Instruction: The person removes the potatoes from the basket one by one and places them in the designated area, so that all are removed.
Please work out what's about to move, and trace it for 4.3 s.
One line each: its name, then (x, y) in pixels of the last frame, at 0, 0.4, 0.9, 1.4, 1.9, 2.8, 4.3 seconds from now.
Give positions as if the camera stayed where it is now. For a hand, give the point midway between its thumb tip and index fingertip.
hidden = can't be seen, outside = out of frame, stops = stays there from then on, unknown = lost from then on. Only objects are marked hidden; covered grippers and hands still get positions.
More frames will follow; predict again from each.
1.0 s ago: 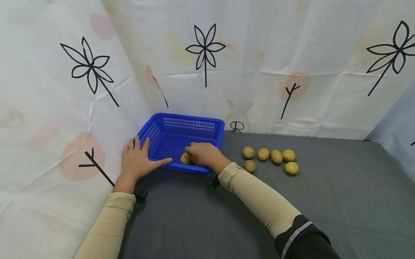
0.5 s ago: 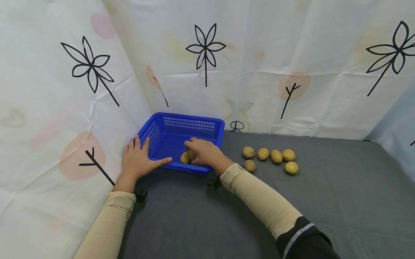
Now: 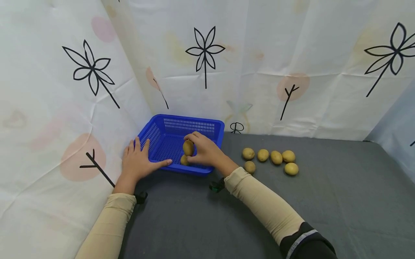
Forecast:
large brownish potato: (189, 147) (193, 145) (213, 144) (241, 147) (258, 154) (264, 164) (263, 167)
right hand: (184, 150) (189, 147) (210, 146) (237, 148) (255, 156) (263, 167) (263, 169)

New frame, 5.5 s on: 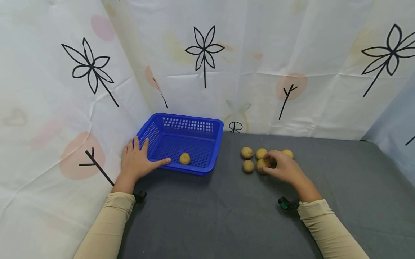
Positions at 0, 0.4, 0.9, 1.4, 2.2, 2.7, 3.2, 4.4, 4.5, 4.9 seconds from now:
small yellow potato: (185, 158) (185, 158) (185, 158) (185, 158) (185, 158) (185, 158) (186, 159) (189, 145) (193, 145) (212, 149)
right hand: (262, 165) (256, 163) (233, 159) (199, 158) (182, 160) (181, 164) (182, 164) (185, 146) (188, 146) (208, 149)

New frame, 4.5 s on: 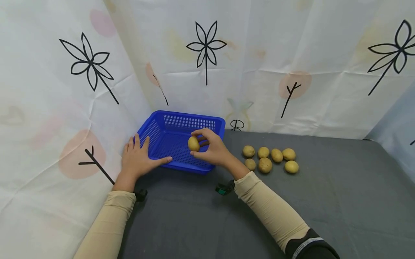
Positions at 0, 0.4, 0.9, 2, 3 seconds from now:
small yellow potato: (194, 144) (213, 148) (244, 156) (279, 167) (279, 169)
right hand: (190, 145) (210, 148) (240, 157) (275, 168) (275, 171)

